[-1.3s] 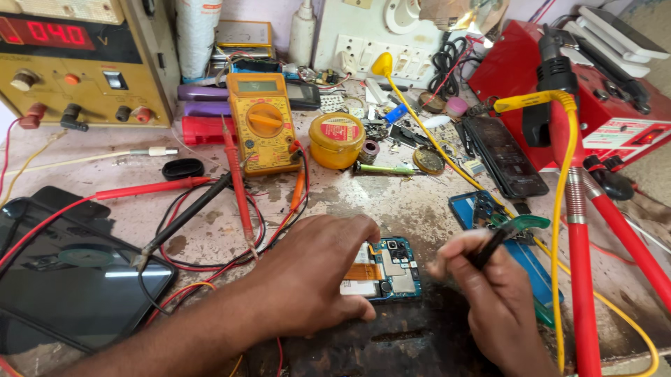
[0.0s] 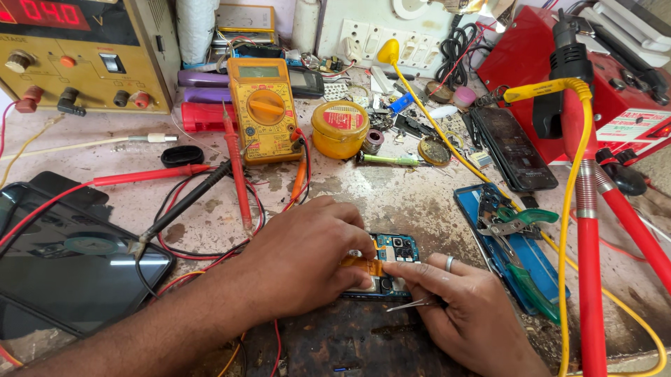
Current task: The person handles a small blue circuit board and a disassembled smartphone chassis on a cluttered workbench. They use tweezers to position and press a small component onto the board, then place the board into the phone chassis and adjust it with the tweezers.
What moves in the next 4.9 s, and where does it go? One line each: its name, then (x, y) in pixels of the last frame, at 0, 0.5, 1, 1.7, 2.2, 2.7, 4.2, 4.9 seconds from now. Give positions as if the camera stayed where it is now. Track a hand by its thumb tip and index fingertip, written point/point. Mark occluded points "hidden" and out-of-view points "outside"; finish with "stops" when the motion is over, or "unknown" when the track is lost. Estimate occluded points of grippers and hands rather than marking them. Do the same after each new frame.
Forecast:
black-handled metal tweezers: (415, 304) (413, 298) (409, 297) (420, 294) (418, 302) (411, 311) (411, 315) (423, 281)
left hand: (365, 289)/(373, 257) (368, 287)/(369, 274) (366, 285)/(370, 272) (366, 278)/(370, 264) (363, 274)/(376, 266) (369, 295)/(374, 267) (364, 321)/(367, 257) (363, 321)/(377, 259)
right hand: (408, 286)/(391, 267) (412, 288)/(392, 263) (417, 289)/(392, 261) (423, 285)/(392, 259) (414, 286)/(390, 263) (418, 291)/(391, 265) (413, 293)/(393, 275) (413, 280)/(396, 252)

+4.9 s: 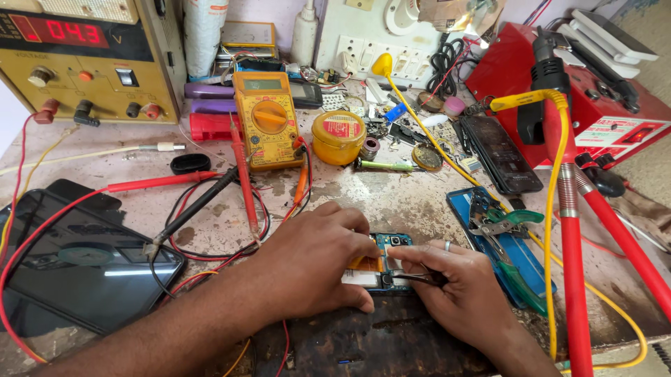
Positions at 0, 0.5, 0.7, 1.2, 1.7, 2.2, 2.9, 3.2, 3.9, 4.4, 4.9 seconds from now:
opened blue smartphone chassis: (367, 267) (368, 266) (366, 267) (367, 265) (365, 266) (368, 263) (365, 267) (368, 269) (372, 259) (370, 246) (375, 250)
black-handled metal tweezers: (419, 278) (414, 284) (410, 283) (409, 282) (392, 294) (441, 273) (408, 228) (397, 232) (378, 231) (373, 221) (410, 216)
left hand: (365, 314)/(377, 257) (366, 307)/(376, 255) (363, 309)/(374, 254) (364, 309)/(375, 253) (365, 310)/(367, 252) (367, 306)/(380, 242) (338, 244)/(361, 223) (332, 235)/(358, 213) (332, 235)/(342, 218) (323, 230)/(344, 209) (318, 219)/(340, 199)
right hand: (410, 277)/(394, 251) (410, 275)/(389, 247) (411, 277)/(388, 249) (416, 280)/(388, 245) (409, 281)/(386, 244) (429, 277)/(413, 240) (411, 239)/(400, 211) (402, 244)/(385, 218) (396, 237)/(375, 208) (397, 229)/(375, 203) (402, 218)/(391, 201)

